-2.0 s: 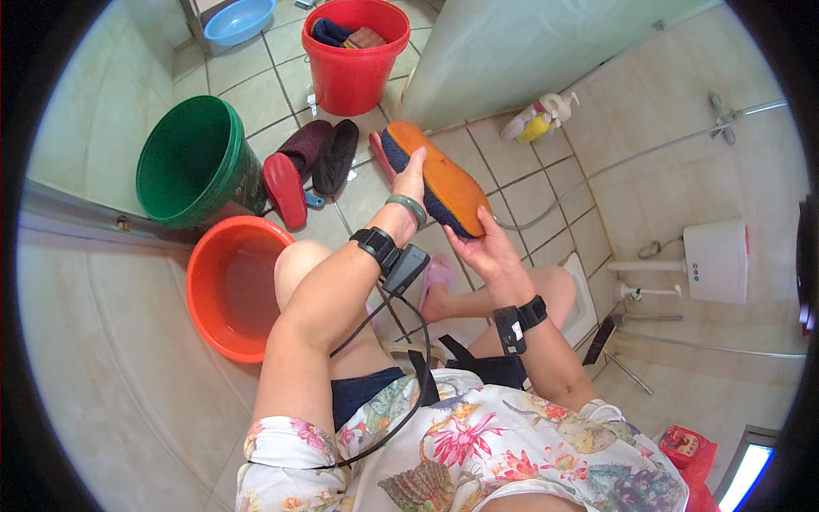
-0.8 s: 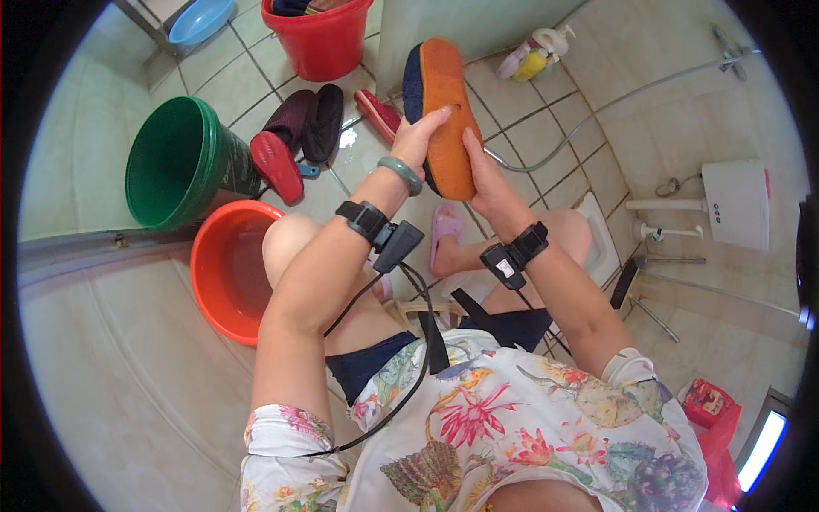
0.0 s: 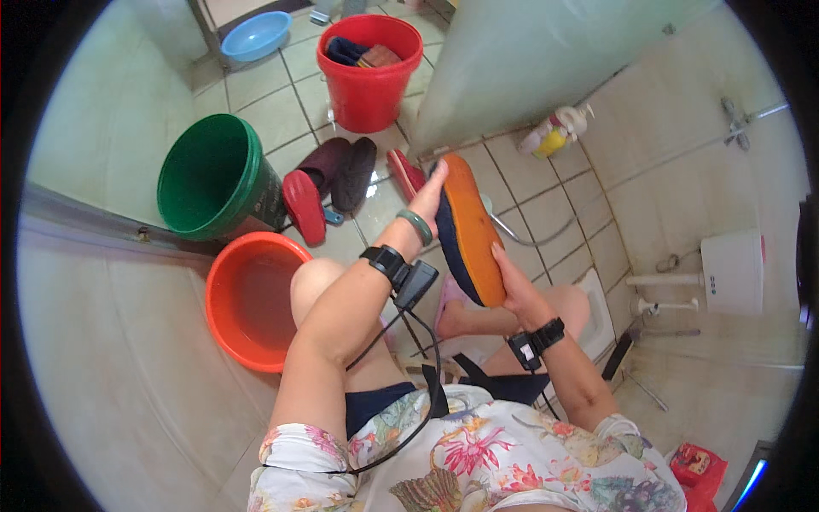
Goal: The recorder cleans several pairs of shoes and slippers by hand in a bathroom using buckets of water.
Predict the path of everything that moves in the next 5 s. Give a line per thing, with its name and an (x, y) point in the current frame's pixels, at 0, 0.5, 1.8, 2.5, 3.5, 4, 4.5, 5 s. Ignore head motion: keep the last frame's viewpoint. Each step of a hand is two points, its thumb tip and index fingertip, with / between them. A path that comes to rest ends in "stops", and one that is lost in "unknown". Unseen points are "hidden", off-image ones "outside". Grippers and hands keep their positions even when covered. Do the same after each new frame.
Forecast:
navy slipper with orange sole: (468, 230) (455, 237) (407, 54) (377, 51) stops
red dotted slipper: (406, 174) (406, 174) (406, 174) (411, 180) (477, 211) (486, 214) (514, 242) (496, 245)
left hand: (444, 160)/(469, 173) (435, 165)/(434, 177) (367, 129)/(335, 112) (455, 241)/(451, 217) (448, 181)/(415, 146) (456, 175)/(460, 169) (487, 235)/(487, 212) (471, 236)/(455, 214)
right hand: (495, 243)/(473, 242) (472, 253)/(451, 257) (431, 44)/(399, 58) (423, 212)/(442, 197) (506, 213)/(489, 210) (554, 229)/(523, 222) (562, 263)/(549, 246) (526, 266)/(526, 257)

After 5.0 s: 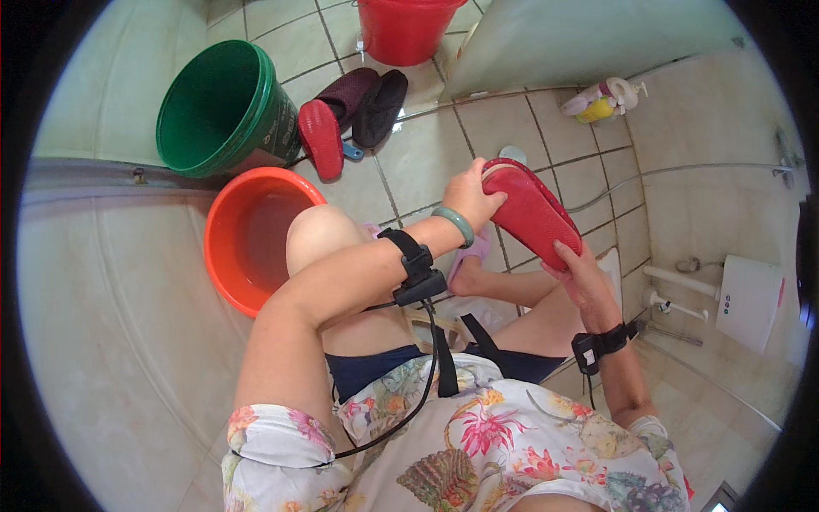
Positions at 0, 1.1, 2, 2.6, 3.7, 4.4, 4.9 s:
red dotted slipper: (531, 212) (495, 160) (497, 146) (448, 77) outside outside outside
left hand: (503, 196)/(489, 168) (495, 131)/(503, 138) (494, 126)/(517, 153) (407, 79)/(419, 87) (459, 111)/(456, 96) (432, 109)/(430, 98) (446, 106)/(447, 96)
right hand: (558, 241)/(557, 229) (531, 201)/(523, 190) (530, 169)/(496, 169) (494, 75)/(462, 83) (394, 127)/(405, 129) outside (356, 27)/(359, 14)

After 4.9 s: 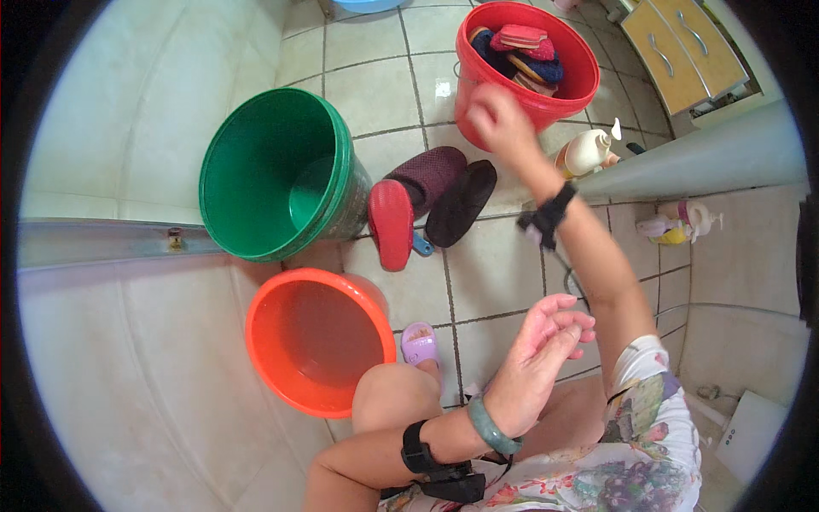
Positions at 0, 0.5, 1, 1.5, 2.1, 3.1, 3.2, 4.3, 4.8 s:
black slipper with brown sole: (461, 202) (469, 203) (539, 272) (581, 306) (583, 313) (587, 314) (589, 315) (584, 367) (574, 358)
left hand: (574, 330)/(574, 300) (573, 332)/(576, 304) (555, 284)/(539, 261) (576, 285)/(537, 241) (581, 280)/(562, 254) (539, 255)/(541, 251) (541, 257)/(541, 252) (565, 352)/(564, 310) (549, 337)/(537, 296)
right hand: (473, 113)/(478, 95) (470, 219)/(475, 204) (536, 261)/(533, 260) (605, 308)/(596, 298) (598, 308)/(618, 283) (579, 341)/(608, 320) (579, 344)/(609, 320) (619, 385)/(608, 352) (608, 375)/(608, 349)

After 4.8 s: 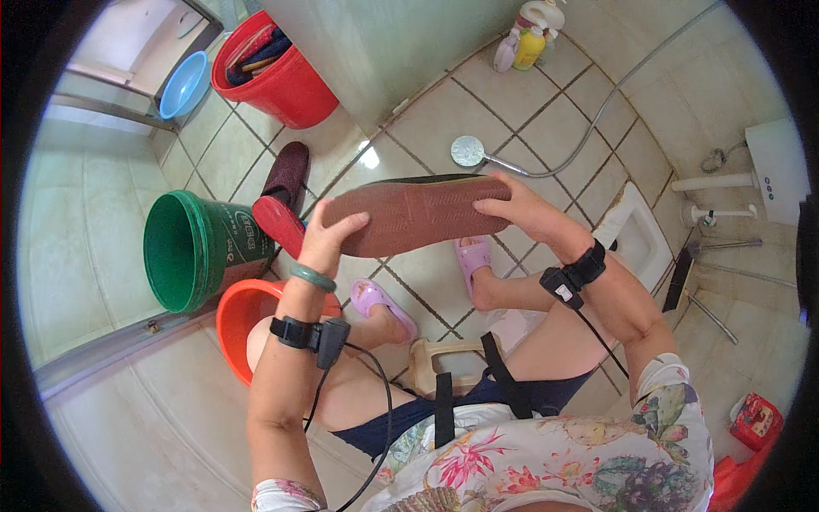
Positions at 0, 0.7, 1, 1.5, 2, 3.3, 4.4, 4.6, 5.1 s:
black slipper with brown sole: (415, 214) (356, 147) (390, 161) (366, 168) (366, 177) (382, 179) (345, 165) (344, 163) (368, 133)
left hand: (360, 215)/(344, 194) (349, 141)/(365, 131) (384, 164)/(392, 139) (331, 145)/(346, 143) (332, 156)/(350, 148) (339, 148)/(349, 140) (336, 161)/(349, 161) (336, 158)/(346, 156) (385, 181)/(379, 170)
right hand: (476, 203)/(472, 182) (416, 159)/(401, 154) (402, 129)/(381, 143) (370, 137)/(362, 157) (363, 133)/(353, 139) (379, 115)/(366, 130) (369, 155)/(358, 173) (369, 149)/(355, 167) (384, 136)/(365, 147)

